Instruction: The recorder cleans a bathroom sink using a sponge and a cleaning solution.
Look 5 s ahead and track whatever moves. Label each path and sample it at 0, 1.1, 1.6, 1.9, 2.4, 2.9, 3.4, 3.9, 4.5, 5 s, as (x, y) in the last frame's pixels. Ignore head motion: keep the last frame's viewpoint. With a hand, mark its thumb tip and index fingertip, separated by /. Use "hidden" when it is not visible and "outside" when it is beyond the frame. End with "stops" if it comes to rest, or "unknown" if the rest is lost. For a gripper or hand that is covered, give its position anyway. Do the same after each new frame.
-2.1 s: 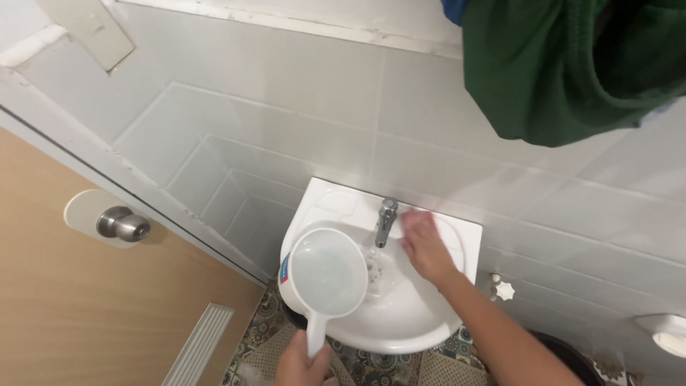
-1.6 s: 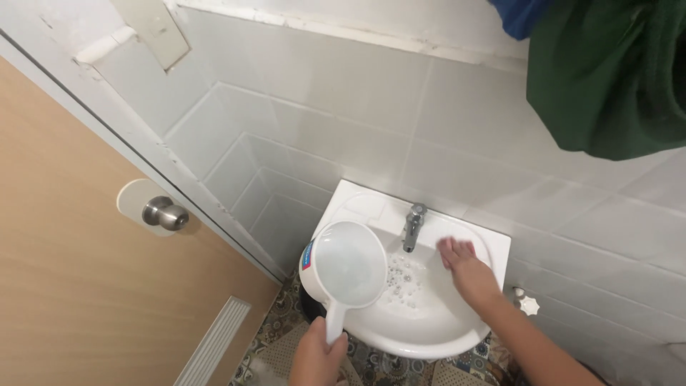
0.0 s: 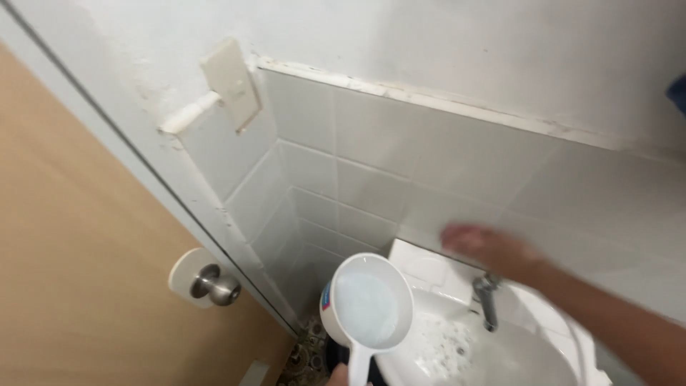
white plastic water dipper: hidden hidden hidden hidden (386, 297) (396, 323) (388, 344) (399, 363) (427, 379) (392, 369)
pink sponge: (459, 237) (299, 128) (380, 166) (450, 169) (573, 209) (543, 205) (567, 242) (537, 308) outside (488, 373)
right hand: (456, 251)/(445, 244) (309, 162)/(280, 139) (395, 184)/(371, 166) (445, 189)/(430, 164) (562, 226)/(536, 208) (542, 229)/(522, 196) (595, 280)/(564, 255) (544, 336)/(524, 301) (464, 375)/(450, 354) outside/(410, 348)

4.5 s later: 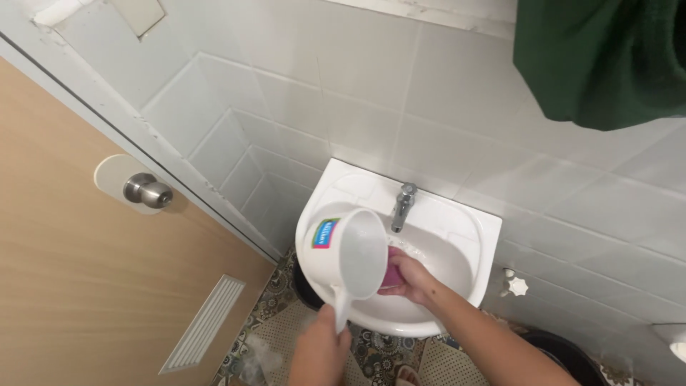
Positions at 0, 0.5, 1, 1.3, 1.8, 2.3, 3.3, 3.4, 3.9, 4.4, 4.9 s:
white plastic water dipper: (346, 257) (317, 249) (309, 241) (308, 236) (309, 238) (314, 236) (314, 227) (319, 228) (331, 233) (335, 232) (343, 235)
pink sponge: (393, 270) (412, 261) (429, 252) hidden hidden hidden (420, 257) (421, 252) (421, 257) (428, 253) (414, 251)
left hand: (345, 330)/(335, 313) (318, 323)/(311, 317) (309, 313)/(300, 315) (309, 307)/(304, 306) (307, 308)/(300, 308) (310, 306)/(304, 303) (311, 298)/(302, 298) (315, 298)/(305, 300) (327, 302)/(320, 293) (330, 304)/(323, 293) (337, 307)/(327, 299)
right hand: (387, 259)/(382, 247) (330, 280)/(345, 241) (452, 280)/(421, 259) (406, 299)/(413, 292) (378, 252)/(391, 249) (387, 259)/(395, 253) (417, 238)/(409, 222) (416, 232)/(405, 224) (427, 224)/(428, 244) (429, 238)/(423, 234) (413, 229)/(419, 239)

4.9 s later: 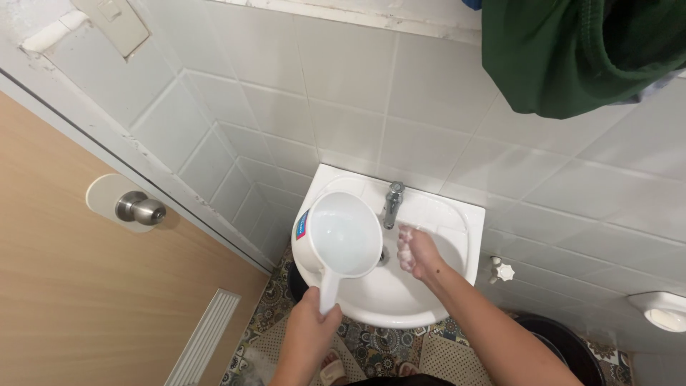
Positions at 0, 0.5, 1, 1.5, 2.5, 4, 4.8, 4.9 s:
white plastic water dipper: (339, 239) (383, 240) (578, 290) outside outside outside hidden hidden
pink sponge: (406, 250) (434, 263) (582, 328) outside outside (494, 378) (356, 267) (361, 268)
chrome faucet knob: (396, 189) (396, 189) (396, 189) (396, 189) (396, 189) (396, 189) (388, 203) (387, 202)
left hand: (339, 309)/(328, 302) (359, 311)/(351, 302) (466, 330)/(458, 319) outside outside (491, 372)/(482, 365) (355, 263)/(351, 254) (361, 264)/(358, 254)
right hand: (403, 229)/(410, 238) (434, 239)/(422, 241) (572, 308)/(564, 311) outside outside (523, 380)/(509, 373) (375, 206)/(391, 207) (377, 206)/(390, 205)

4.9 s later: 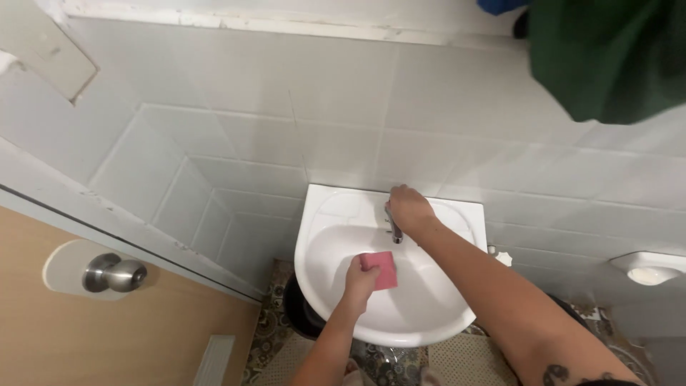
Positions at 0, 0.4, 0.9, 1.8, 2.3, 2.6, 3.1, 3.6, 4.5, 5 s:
pink sponge: (379, 270) (400, 260) (400, 262) (395, 264) (388, 259) (389, 258) (394, 274) (399, 292) (382, 243) (417, 314)
left hand: (379, 267)/(372, 256) (402, 253)/(390, 247) (399, 250)/(389, 250) (383, 248)/(378, 248) (363, 273)/(358, 270) (361, 273)/(358, 276) (353, 274)/(348, 267) (355, 272)/(353, 264) (355, 277)/(354, 272) (360, 264)/(346, 256)
right hand: (387, 204)/(399, 200) (390, 206)/(394, 198) (393, 207)/(394, 199) (387, 247)/(380, 247) (374, 250)/(367, 248) (379, 243)/(383, 256) (358, 299)/(348, 270) (392, 300)/(391, 269) (388, 259)/(370, 240) (413, 318)/(394, 310)

